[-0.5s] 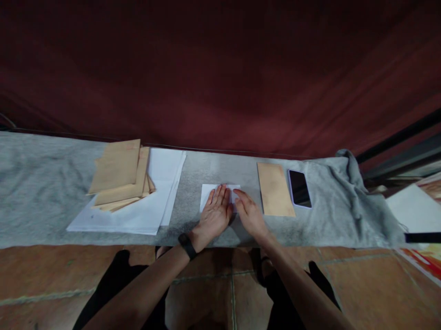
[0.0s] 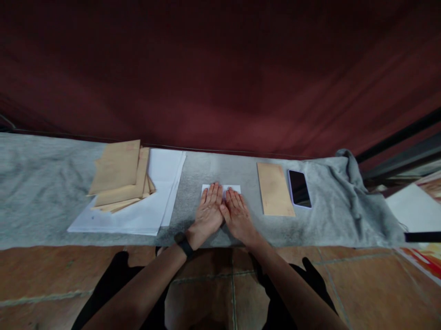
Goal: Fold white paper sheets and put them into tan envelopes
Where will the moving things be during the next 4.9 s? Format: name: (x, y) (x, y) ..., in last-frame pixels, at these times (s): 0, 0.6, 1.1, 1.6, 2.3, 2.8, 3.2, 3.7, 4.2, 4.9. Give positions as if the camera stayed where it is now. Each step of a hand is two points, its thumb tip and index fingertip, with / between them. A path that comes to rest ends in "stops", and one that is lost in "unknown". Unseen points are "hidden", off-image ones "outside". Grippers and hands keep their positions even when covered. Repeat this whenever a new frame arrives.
left hand: (220, 205)/(221, 188) (218, 201)/(209, 185) (212, 199)/(202, 183) (238, 225)/(239, 207) (246, 241)/(245, 216) (244, 248)/(245, 223) (226, 207)/(228, 192) (221, 205)/(219, 187) (221, 204)/(211, 186) (229, 212)/(228, 194)
right hand: (223, 209)/(225, 193) (228, 207)/(237, 190) (231, 207)/(241, 191) (237, 199)/(234, 191) (231, 198)/(231, 187) (232, 197)/(231, 186) (232, 197)/(232, 183) (226, 208)/(229, 191) (231, 210)/(238, 192) (236, 212)/(238, 196)

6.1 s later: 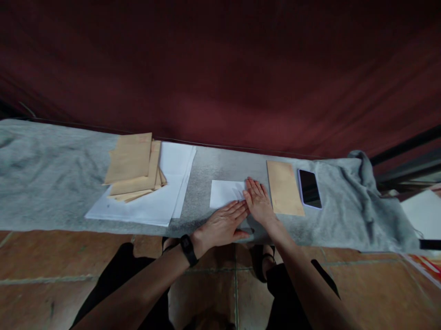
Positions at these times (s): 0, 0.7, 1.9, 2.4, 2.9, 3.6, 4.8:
left hand: (250, 236)/(250, 212) (228, 203)/(228, 185) (228, 197)/(214, 179) (240, 210)/(241, 191) (237, 213)/(236, 194) (231, 202)/(221, 184) (229, 198)/(222, 181)
right hand: (245, 193)/(246, 182) (234, 203)/(236, 188) (241, 207)/(250, 190) (246, 203)/(245, 188) (238, 210)/(241, 192) (241, 209)/(247, 190) (243, 206)/(249, 189)

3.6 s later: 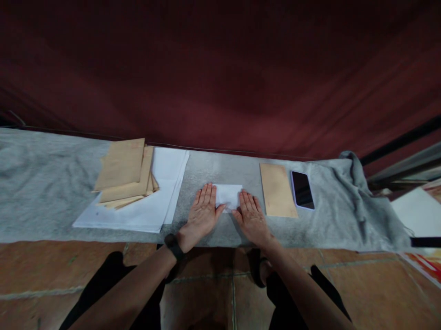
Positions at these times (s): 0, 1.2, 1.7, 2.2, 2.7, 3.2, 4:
left hand: (224, 206)/(214, 188) (222, 202)/(215, 185) (227, 206)/(229, 190) (225, 199)/(220, 184) (223, 199)/(217, 183) (224, 199)/(216, 183) (241, 212)/(243, 199)
right hand: (234, 212)/(240, 194) (236, 210)/(242, 193) (231, 209)/(234, 194) (233, 208)/(238, 192) (235, 209)/(242, 192) (233, 217)/(242, 197) (233, 228)/(239, 211)

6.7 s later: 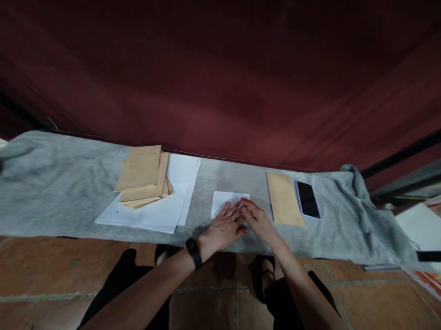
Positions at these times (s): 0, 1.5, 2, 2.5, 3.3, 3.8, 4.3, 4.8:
left hand: (247, 231)/(248, 216) (233, 214)/(231, 197) (236, 213)/(228, 194) (237, 213)/(227, 194) (240, 219)/(240, 203) (255, 245)/(253, 219) (256, 252)/(250, 224) (255, 256)/(252, 231)
right hand: (245, 209)/(238, 202) (238, 211)/(241, 197) (241, 214)/(248, 197) (242, 218)/(250, 200) (252, 211)/(249, 203) (248, 207)/(245, 198) (245, 205)/(248, 193) (237, 212)/(230, 206)

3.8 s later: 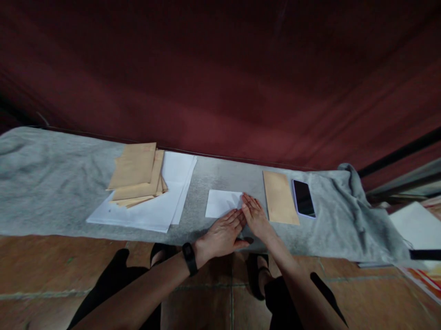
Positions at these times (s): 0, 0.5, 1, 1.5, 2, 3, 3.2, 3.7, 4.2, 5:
left hand: (250, 244)/(248, 218) (250, 251)/(245, 223) (249, 255)/(247, 230) (245, 249)/(248, 233) (238, 236)/(233, 210) (232, 215)/(234, 200) (231, 214)/(231, 198) (221, 207)/(216, 191) (219, 218)/(227, 209) (221, 193)/(216, 187)
right hand: (244, 207)/(241, 198) (240, 205)/(244, 192) (232, 212)/(226, 205) (232, 208)/(228, 199) (236, 206)/(238, 193) (234, 214)/(239, 199) (233, 215)/(240, 199) (234, 217)/(244, 199) (246, 210)/(243, 200) (240, 202)/(237, 204)

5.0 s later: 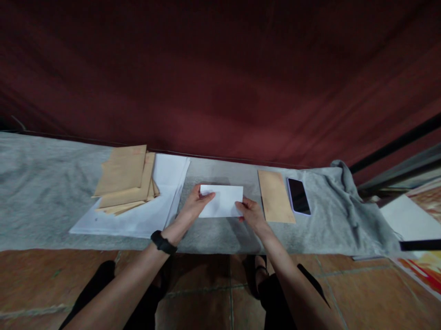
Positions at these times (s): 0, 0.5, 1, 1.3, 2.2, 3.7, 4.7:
folded white paper sheet: (221, 201) (221, 205) (220, 205) (220, 204) (221, 205) (221, 205) (234, 192)
left hand: (216, 195)/(211, 189) (207, 202)/(211, 187) (233, 230)/(232, 210) (227, 230)/(233, 209) (215, 218)/(209, 201) (210, 199)/(211, 189) (214, 192)/(214, 192)
right hand: (236, 203)/(232, 205) (238, 208)/(239, 196) (234, 207)/(231, 198) (222, 219)/(224, 203) (226, 221)/(235, 204) (223, 220)/(229, 203) (238, 199)/(230, 197)

